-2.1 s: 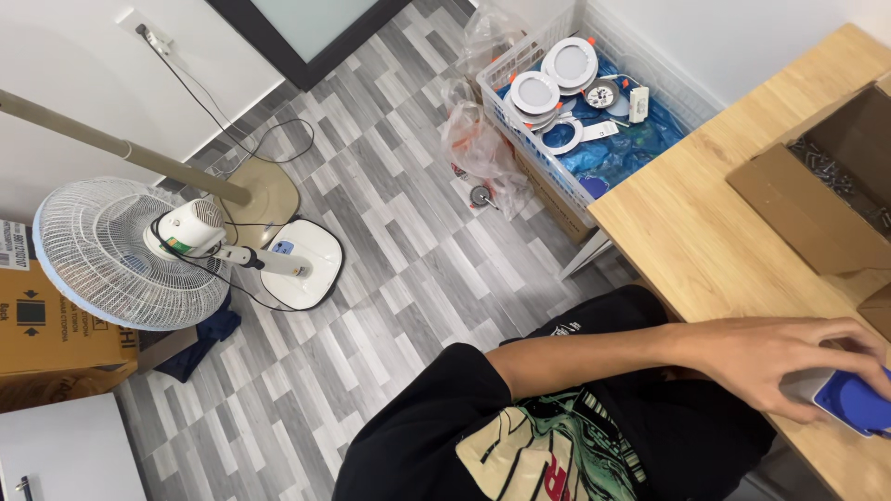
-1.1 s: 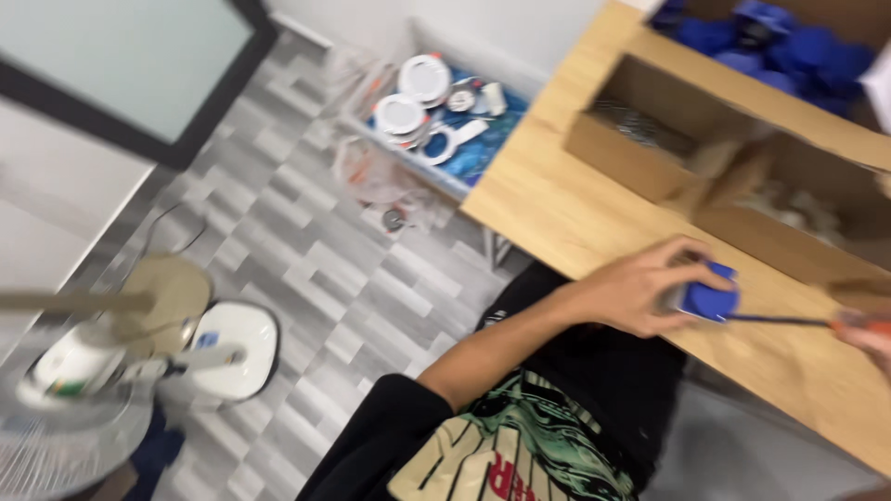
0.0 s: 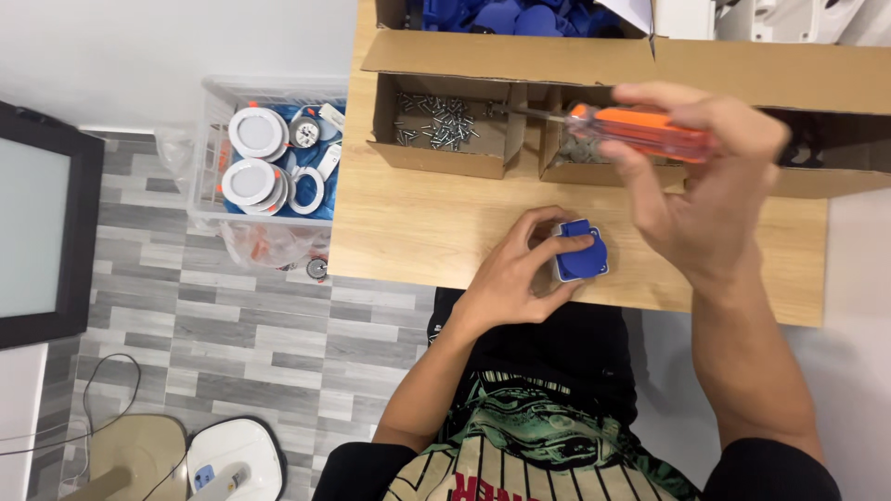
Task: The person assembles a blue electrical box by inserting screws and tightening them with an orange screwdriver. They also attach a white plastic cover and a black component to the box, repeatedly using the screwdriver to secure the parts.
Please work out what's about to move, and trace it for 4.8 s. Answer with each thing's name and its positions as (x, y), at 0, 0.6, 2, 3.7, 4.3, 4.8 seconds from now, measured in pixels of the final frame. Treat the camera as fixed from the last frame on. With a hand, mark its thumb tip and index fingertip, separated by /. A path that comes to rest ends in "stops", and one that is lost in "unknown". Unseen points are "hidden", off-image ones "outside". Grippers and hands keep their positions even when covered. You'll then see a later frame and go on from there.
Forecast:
blue electrical box: (579, 253) (578, 244) (585, 270) hidden hidden (550, 253)
orange screwdriver: (599, 122) (552, 109) (760, 302) hidden hidden (706, 237)
small metal screw: (497, 109) (480, 84) (552, 278) hidden hidden (585, 310)
left hand: (588, 286)/(592, 249) (581, 282)/(591, 241) (534, 265)/(531, 252) unknown
right hand: (607, 146)/(674, 122) (554, 137)/(600, 109) (846, 335)/outside unknown

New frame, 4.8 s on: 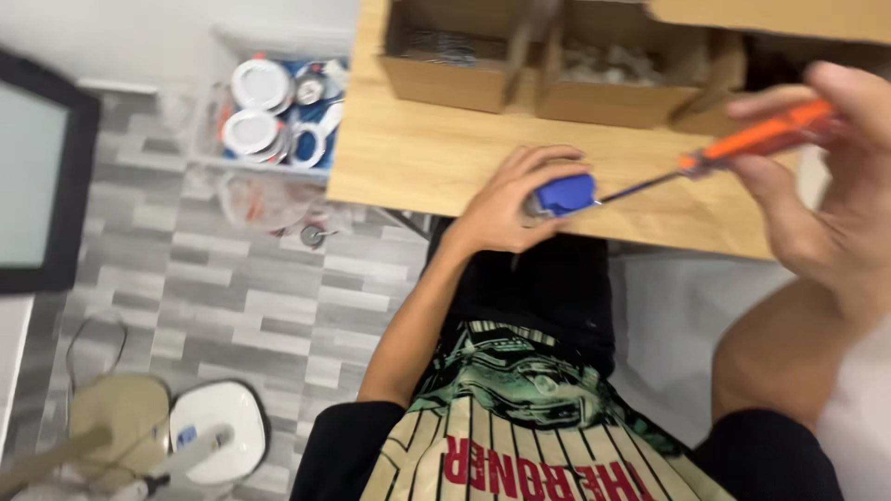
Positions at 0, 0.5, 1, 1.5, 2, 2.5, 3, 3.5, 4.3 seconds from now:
blue electrical box: (561, 196) (577, 213) stops
orange screwdriver: (710, 159) (751, 183) (724, 177) (736, 184) (720, 187) (734, 192) (724, 182) (727, 191) (719, 194)
small metal screw: (596, 203) (626, 207) (625, 212) (637, 209) (629, 213) (644, 212) (638, 213) (641, 213) (650, 212)
left hand: (570, 228)/(589, 177) (582, 247)/(604, 194) (587, 248)/(602, 195) stops
right hand: (745, 156)/(826, 79) (781, 190)/outside (684, 185)/(801, 122) (759, 206)/(813, 109) (688, 177)/(784, 121) (742, 214)/(786, 128) (658, 177)/(773, 125) (741, 205)/(782, 123) (714, 216)/(744, 145)

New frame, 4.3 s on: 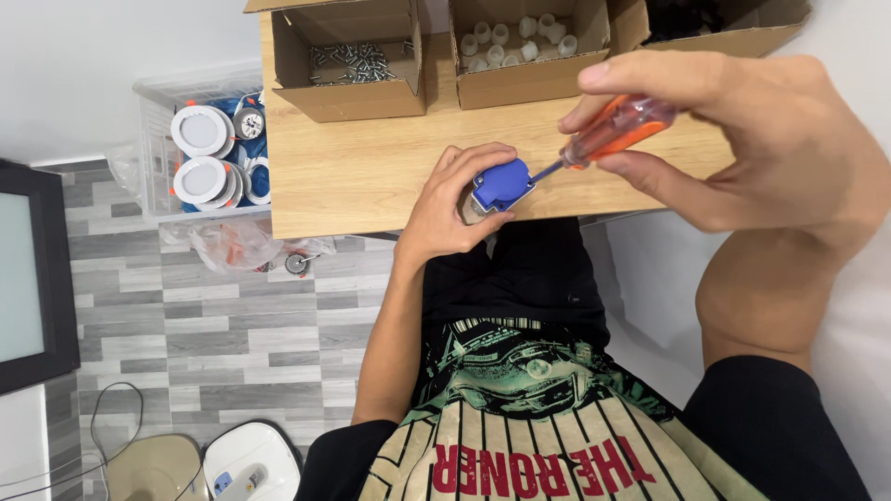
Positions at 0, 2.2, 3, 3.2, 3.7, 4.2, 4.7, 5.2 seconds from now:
orange screwdriver: (592, 143) (614, 125) (645, 115) (646, 107) (616, 122) (611, 130) (600, 137) (577, 107)
small metal screw: (530, 182) (532, 183) (562, 169) (565, 165) (541, 178) (528, 185) (526, 184) hidden
left hand: (520, 222)/(516, 165) (517, 225)/(512, 165) (518, 220)/(513, 162) (518, 219)/(513, 161) (518, 224)/(512, 164) (515, 225)/(511, 168) (516, 229)/(507, 168) (536, 210)/(497, 161)
right hand: (599, 166)/(594, 85) (640, 116)/(631, 61) (672, 90)/(626, 110) (645, 103)/(624, 122) (629, 128)/(634, 82) (657, 119)/(615, 60) (614, 144)/(618, 109) (621, 105)/(636, 20)

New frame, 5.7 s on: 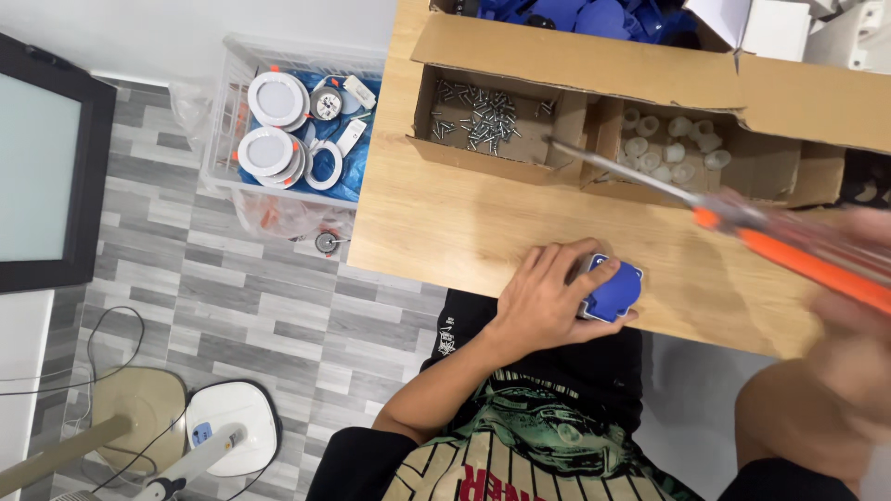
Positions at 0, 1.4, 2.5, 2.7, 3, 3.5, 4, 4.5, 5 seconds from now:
orange screwdriver: (731, 220) (711, 215) (703, 345) (699, 347) (695, 357) (692, 369) (787, 413) (865, 403) (850, 381)
small metal screw: hidden (571, 161) (534, 311) (531, 315) (523, 322) (527, 331) (573, 391) (628, 360) (666, 366)
left hand: (633, 323)/(621, 267) (632, 336)/(607, 252) (528, 324)/(541, 301) (532, 327)/(534, 312) (534, 339)/(512, 329) (535, 346)/(513, 338) (583, 421)/(571, 412) (631, 368)/(645, 306) (615, 344)/(639, 310)
right hand: (801, 291)/(780, 279) (774, 254)/(843, 264) (808, 394)/(840, 382) (802, 391)/(833, 382) (789, 399)/(813, 394) (783, 413)/(816, 406) outside outside outside

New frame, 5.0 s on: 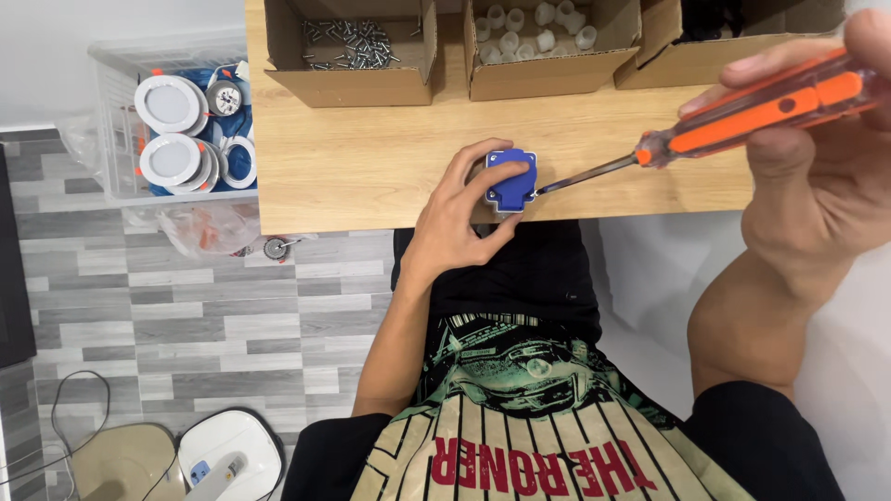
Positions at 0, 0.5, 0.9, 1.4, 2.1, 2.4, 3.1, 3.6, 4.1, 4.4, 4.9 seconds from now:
orange screwdriver: (675, 143) (638, 145) (649, 145) (642, 144) (626, 146) (624, 151) (604, 154) (609, 159) (611, 158) (604, 154) (610, 161)
small metal screw: (533, 195) (539, 195) (541, 197) (542, 197) (547, 200) (545, 201) (546, 199) (550, 200) stops
right hand: (782, 133)/(849, 31) (630, 141)/(715, 60) (700, 165)/(749, 29) (605, 136)/(702, 61) (614, 170)/(669, 61) (567, 150)/(648, 78) (606, 174)/(616, 96) (527, 206)/(617, 85) (611, 172)/(621, 83) (562, 148)/(608, 96) (631, 179)/(596, 94)

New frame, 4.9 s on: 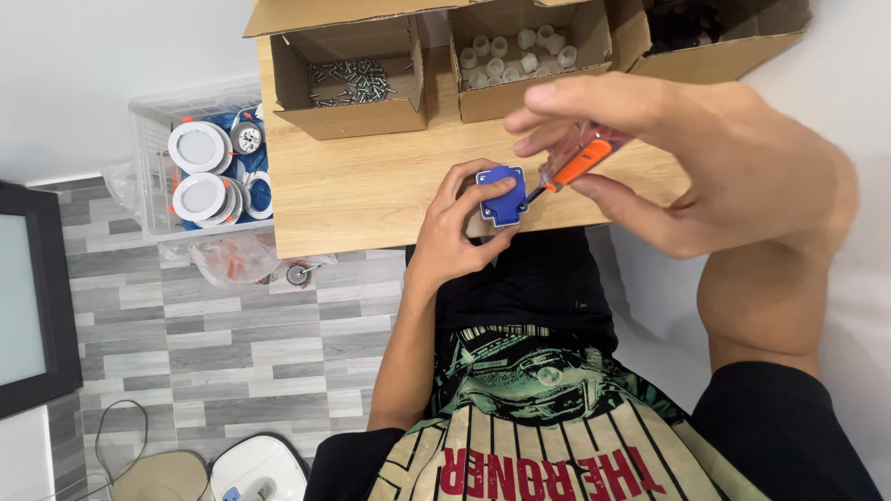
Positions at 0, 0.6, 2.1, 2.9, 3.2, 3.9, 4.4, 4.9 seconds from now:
orange screwdriver: (565, 167) (559, 163) (561, 166) (563, 168) (543, 178) (538, 161) (544, 163) (626, 159)
small metal screw: (522, 207) (521, 209) (532, 206) (506, 210) (478, 211) (464, 201) (459, 191) (514, 197)
right hand: (591, 182)/(541, 110) (510, 162)/(534, 118) (559, 186)/(545, 112) (511, 158)/(574, 105) (571, 208)/(563, 113) (532, 173)/(602, 97) (557, 194)/(642, 80) (616, 176)/(617, 146)

